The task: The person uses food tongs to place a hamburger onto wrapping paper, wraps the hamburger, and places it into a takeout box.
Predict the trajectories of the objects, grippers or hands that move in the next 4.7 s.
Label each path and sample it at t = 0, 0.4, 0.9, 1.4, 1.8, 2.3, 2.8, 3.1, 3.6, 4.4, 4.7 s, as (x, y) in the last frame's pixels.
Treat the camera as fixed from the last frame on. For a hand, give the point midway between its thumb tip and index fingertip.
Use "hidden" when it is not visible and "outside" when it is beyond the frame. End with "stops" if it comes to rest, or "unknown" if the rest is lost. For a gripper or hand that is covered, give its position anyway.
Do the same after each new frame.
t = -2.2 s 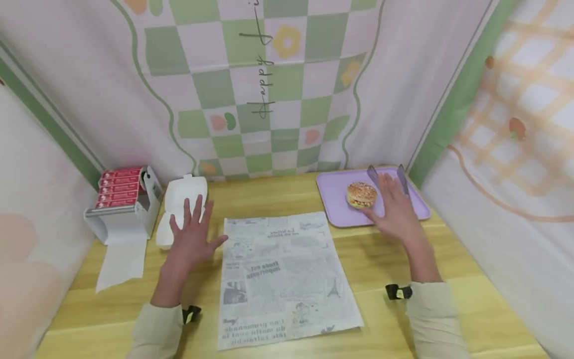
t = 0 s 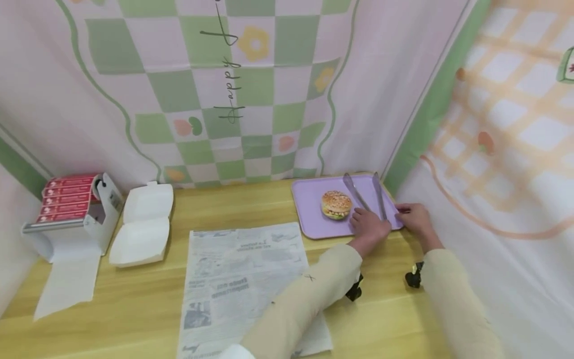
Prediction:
metal food tongs: (371, 203) (371, 201) (371, 200) (367, 196) (373, 197) (377, 206) (352, 196) (331, 199) (313, 202) (309, 207) (305, 205)
left hand: (382, 216) (384, 213) (384, 210) (381, 207) (386, 209) (384, 212) (349, 208) (331, 206) (317, 207) (314, 211) (308, 211)

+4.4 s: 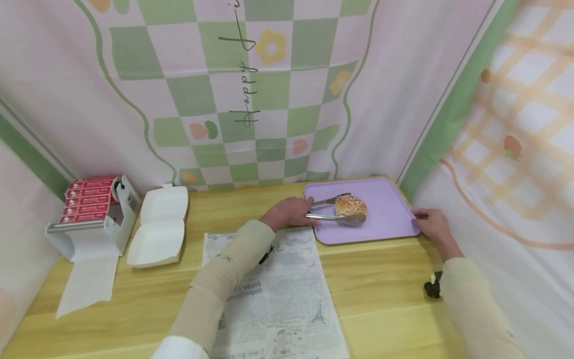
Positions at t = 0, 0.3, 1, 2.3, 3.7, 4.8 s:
metal food tongs: (323, 210) (319, 209) (280, 216) (225, 276) (220, 281) (272, 235)
sesame bun hamburger: (351, 209) (346, 208) (311, 211) (257, 269) (256, 281) (256, 281)
left hand: (327, 215) (322, 215) (282, 224) (225, 285) (214, 286) (274, 245)

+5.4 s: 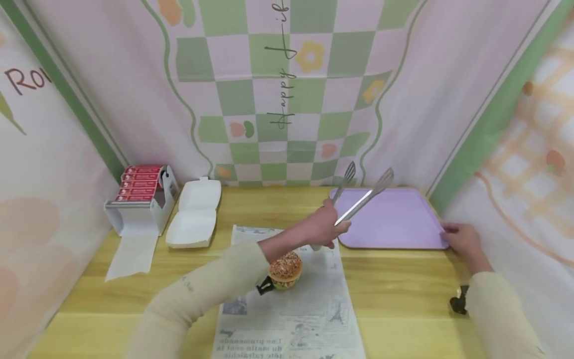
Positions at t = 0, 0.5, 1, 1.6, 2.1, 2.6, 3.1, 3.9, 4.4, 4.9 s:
metal food tongs: (344, 206) (369, 210) (374, 213) (364, 215) stops
sesame bun hamburger: (284, 270) (284, 270) (284, 270) (284, 270) (284, 270) (284, 270) (284, 270) (279, 240) (275, 236) (276, 228)
newsprint wrapping paper: (287, 291) (287, 291) (287, 291) (287, 291) (287, 291) (287, 291) (286, 282) (283, 257) (276, 255) (278, 250)
left hand: (351, 215) (381, 215) (385, 219) (377, 228) (389, 212) (283, 225) (273, 254) (251, 218) (258, 221) (255, 226)
right hand: (453, 230) (454, 230) (453, 230) (453, 230) (451, 228) (365, 232) (317, 252) (307, 218) (287, 211) (295, 206)

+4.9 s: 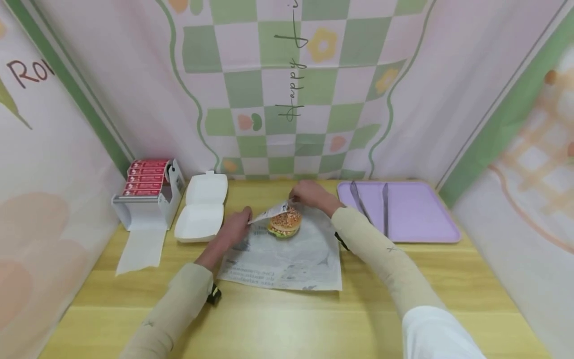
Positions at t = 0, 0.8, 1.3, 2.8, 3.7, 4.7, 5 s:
newsprint wrapping paper: (287, 245) (290, 243) (292, 244) (298, 240) stops
left hand: (263, 221) (299, 222) (299, 221) (301, 221) (298, 231) (303, 226) (302, 225)
right hand: (303, 200) (311, 195) (350, 247) (310, 219) (313, 228) (299, 194) (315, 206)

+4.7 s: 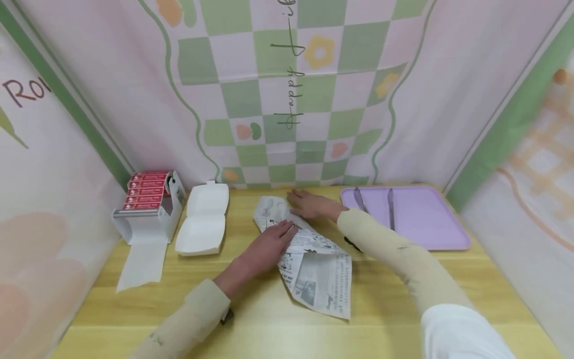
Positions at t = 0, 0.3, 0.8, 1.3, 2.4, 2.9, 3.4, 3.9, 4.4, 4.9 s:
newsprint wrapping paper: (300, 252) (301, 253) (303, 253) (298, 260) (292, 265) (292, 268) (291, 275) (284, 272) (288, 274) (289, 275)
right hand: (301, 201) (317, 214) (353, 256) (324, 213) (307, 203) (305, 206) (308, 237) (316, 231) (326, 227) (332, 225)

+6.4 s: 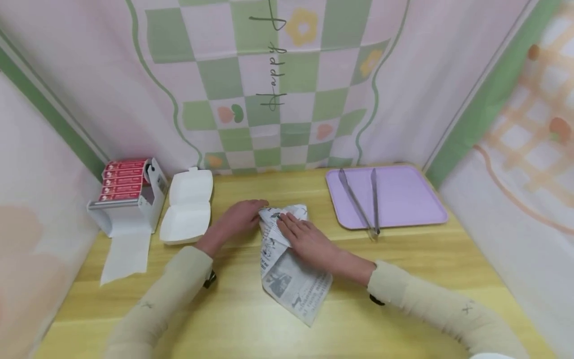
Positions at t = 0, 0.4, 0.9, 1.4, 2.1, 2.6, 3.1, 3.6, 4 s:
newsprint wrapping paper: (291, 258) (293, 259) (293, 262) (293, 266) (293, 266) (290, 274) (280, 274) (254, 246) (253, 247)
left hand: (277, 211) (267, 214) (265, 220) (270, 218) (265, 221) (279, 230) (289, 247) (294, 238) (295, 240)
right hand: (295, 235) (298, 235) (300, 238) (294, 240) (289, 248) (291, 249) (295, 212) (304, 226) (304, 222)

